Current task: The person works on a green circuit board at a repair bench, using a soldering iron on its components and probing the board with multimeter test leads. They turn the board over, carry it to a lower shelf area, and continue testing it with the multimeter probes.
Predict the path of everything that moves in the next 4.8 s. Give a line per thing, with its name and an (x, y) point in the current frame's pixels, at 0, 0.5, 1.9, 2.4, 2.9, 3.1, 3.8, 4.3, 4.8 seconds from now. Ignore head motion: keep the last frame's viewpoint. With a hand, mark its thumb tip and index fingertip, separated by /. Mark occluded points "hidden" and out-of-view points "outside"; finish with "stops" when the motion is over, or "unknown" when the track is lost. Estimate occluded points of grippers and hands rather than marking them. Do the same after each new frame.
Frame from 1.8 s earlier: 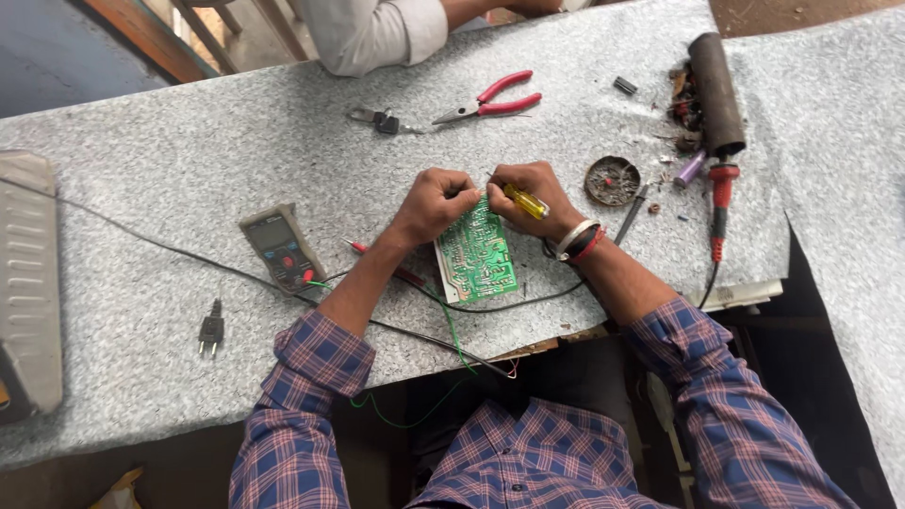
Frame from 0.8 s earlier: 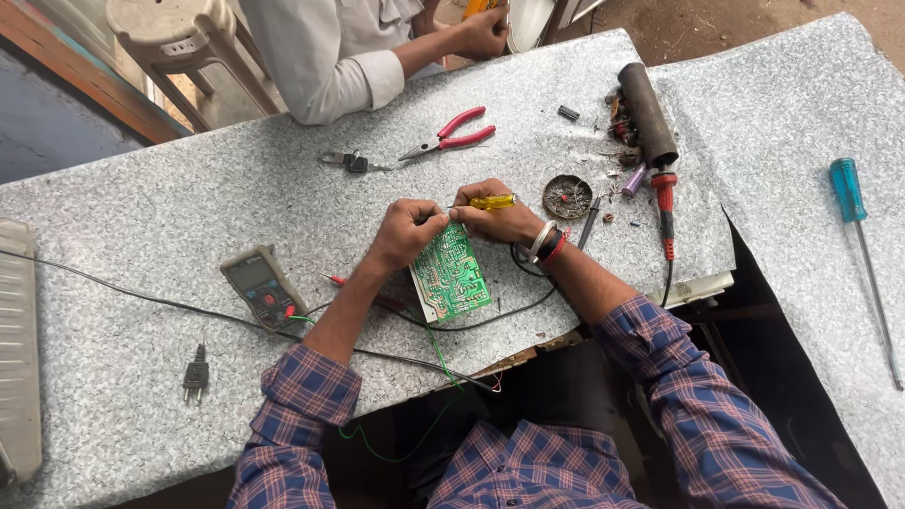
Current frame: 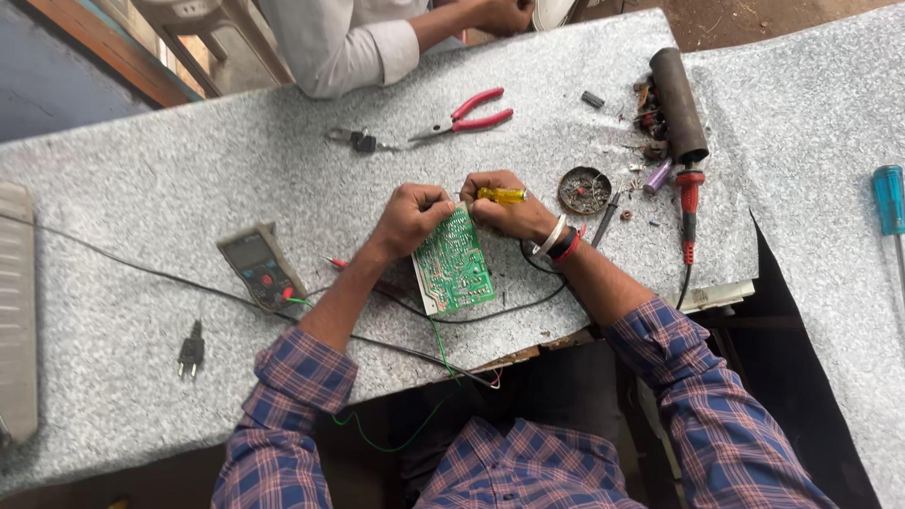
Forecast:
green circuit board with metal heat sink: (452, 263) (454, 262) (453, 263) (455, 263) (454, 261) (454, 261) (455, 261) (458, 259) (472, 272)
left hand: (455, 203)/(449, 213) (457, 203)/(451, 213) (455, 204)/(449, 214) (455, 204)/(449, 210) (438, 182)/(446, 208) (421, 181)/(448, 202) (426, 179)/(448, 202) (446, 193)/(450, 202) (468, 217)/(473, 179)
right hand: (467, 207)/(467, 209) (471, 206)/(468, 208) (466, 200)/(465, 208) (466, 203)/(467, 208) (467, 204)/(468, 208) (460, 195)/(470, 210) (455, 196)/(467, 208) (456, 184)/(454, 204) (468, 194)/(450, 200)

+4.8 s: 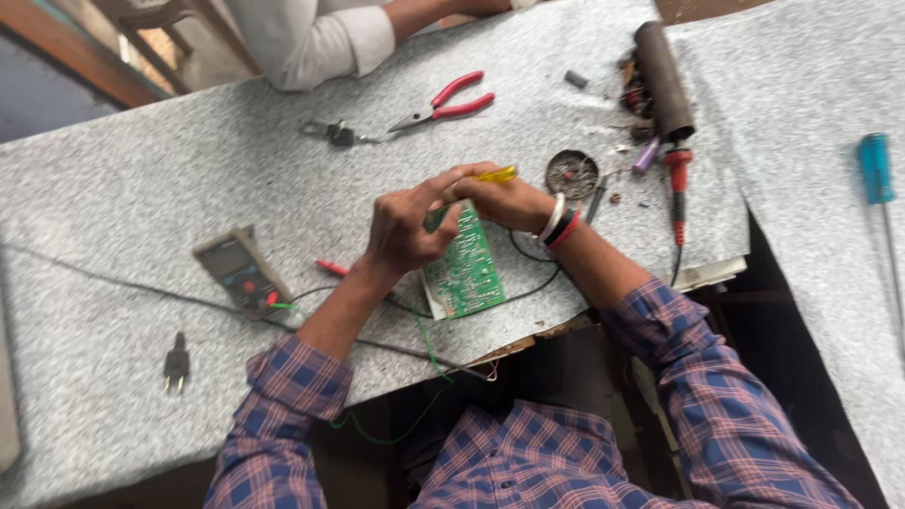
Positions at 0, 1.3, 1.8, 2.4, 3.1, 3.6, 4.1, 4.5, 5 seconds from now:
small yellow screwdriver: (491, 175) (479, 186) (483, 185) (479, 183) (491, 173) (486, 176) (485, 178) (483, 180) (480, 195)
left hand: (455, 207)/(458, 168) (437, 182)/(427, 142) (437, 184)/(428, 142) (432, 184)/(425, 143) (431, 182)/(425, 146) (449, 183)/(446, 165) (459, 198)/(450, 179) (446, 188)/(444, 162) (448, 188)/(445, 159)
right hand: (454, 184)/(436, 191) (441, 197)/(458, 198) (440, 199)/(462, 193) (442, 200)/(461, 194) (447, 178)/(450, 188) (448, 189)/(454, 180) (444, 193)/(458, 185) (440, 198)/(460, 187) (437, 201)/(465, 185)

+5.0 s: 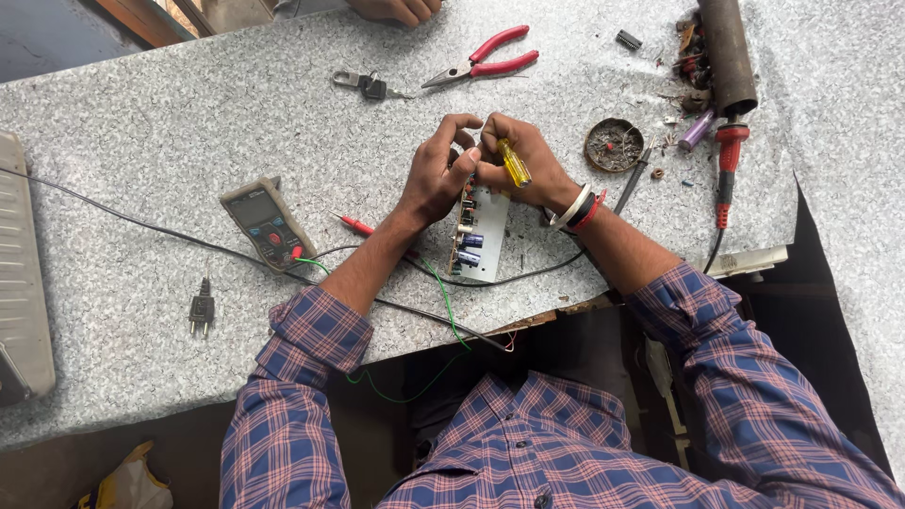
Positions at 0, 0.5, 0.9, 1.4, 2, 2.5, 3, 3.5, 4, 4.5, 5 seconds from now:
small yellow screwdriver: (512, 161) (518, 145) (514, 146) (514, 143) (514, 144) (516, 144) (510, 151) (503, 159) (502, 153) (526, 150) (529, 145)

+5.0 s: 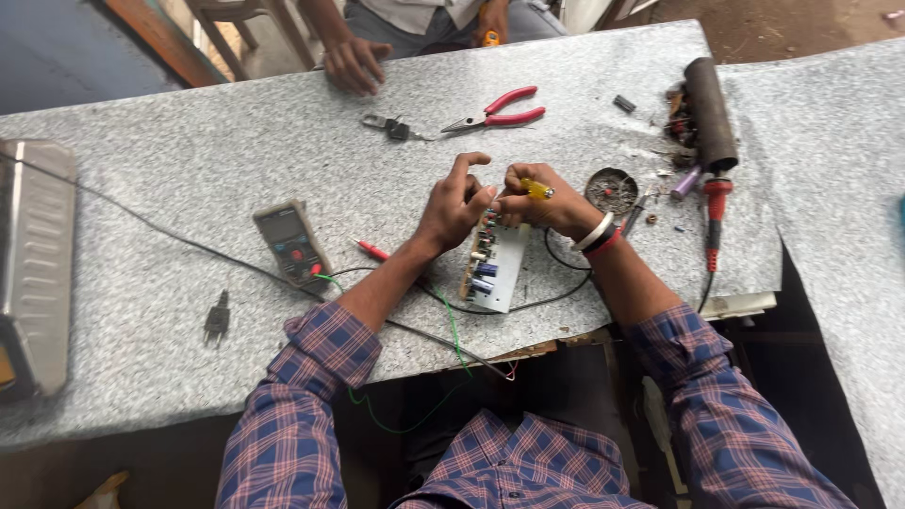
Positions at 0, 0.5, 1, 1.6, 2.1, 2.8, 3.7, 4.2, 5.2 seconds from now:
green circuit board with metal heat sink: (493, 257) (491, 258) (493, 258) (496, 260) (495, 263) (495, 268) (493, 270) (491, 269) (513, 258)
small yellow screwdriver: (534, 188) (534, 189) (531, 189) (530, 190) (529, 192) (528, 196) (526, 189) (509, 159) (499, 150)
left hand: (492, 189)/(485, 156) (491, 187)/(489, 165) (494, 187)/(497, 172) (494, 187)/(478, 201) (489, 192)/(476, 205) (486, 200)/(473, 214) (482, 200)/(479, 213) (479, 198)/(477, 214) (464, 193)/(455, 207)
right hand: (490, 202)/(516, 192) (490, 203)/(514, 191) (493, 203)/(518, 194) (496, 206)/(516, 194) (497, 211)/(516, 199) (500, 219)/(516, 208) (496, 183)/(511, 175) (505, 167)/(519, 154) (493, 185)/(496, 176)

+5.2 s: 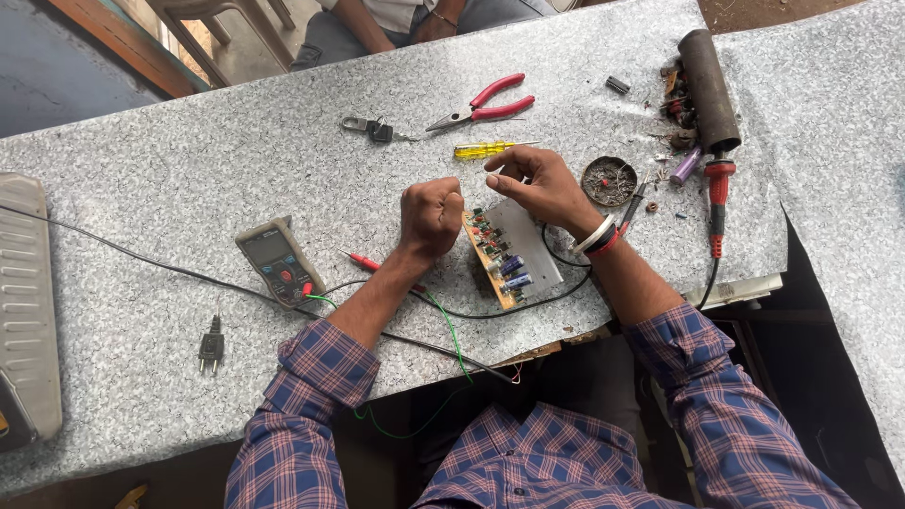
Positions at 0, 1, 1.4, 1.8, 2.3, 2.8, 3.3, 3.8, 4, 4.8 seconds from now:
green circuit board with metal heat sink: (511, 254) (508, 255) (525, 248) (530, 255) (513, 207) (512, 217) stops
left hand: (456, 191)/(447, 206) (473, 197)/(477, 210) (479, 215)/(496, 208) (485, 221)/(493, 217) (462, 174)/(466, 181) (461, 192)/(471, 183) (460, 190)/(468, 183) stops
right hand: (485, 181)/(487, 171) (499, 205)/(477, 186) (505, 197)/(478, 171) (498, 192)/(472, 179) (523, 148)/(494, 149) (509, 184)/(485, 167) stops

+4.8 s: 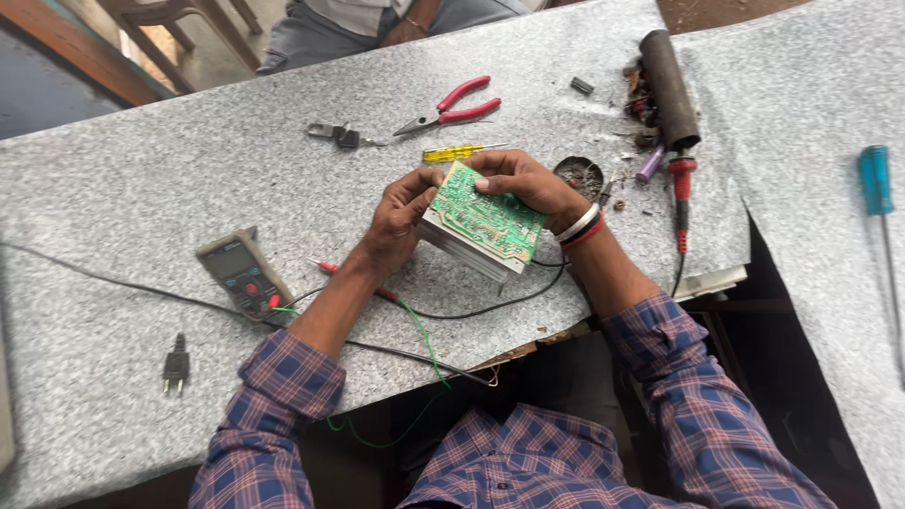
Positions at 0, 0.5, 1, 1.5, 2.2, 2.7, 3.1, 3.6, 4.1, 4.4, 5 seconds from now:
green circuit board with metal heat sink: (482, 219) (474, 247) (471, 249) (471, 253) (480, 227) (471, 229) (453, 244) (444, 235) (444, 238) (442, 243) (449, 248)
left hand: (436, 190)/(445, 183) (446, 211)/(456, 207) (448, 204)/(458, 204) (448, 208)/(459, 208) (434, 184)/(448, 189) (439, 197)/(429, 217) (428, 204)/(423, 218) (413, 197)/(418, 212) (412, 201)/(410, 220) (406, 185)/(391, 217) (412, 191)/(402, 222)
right hand: (473, 184)/(453, 172) (472, 193)/(461, 196) (467, 191)/(465, 194) (459, 203)/(464, 202) (467, 164)/(466, 167) (474, 157)/(470, 186) (441, 210)/(478, 221) (429, 201)/(446, 211) (432, 202)/(449, 206) (434, 206)/(451, 207) (441, 209)/(463, 210)

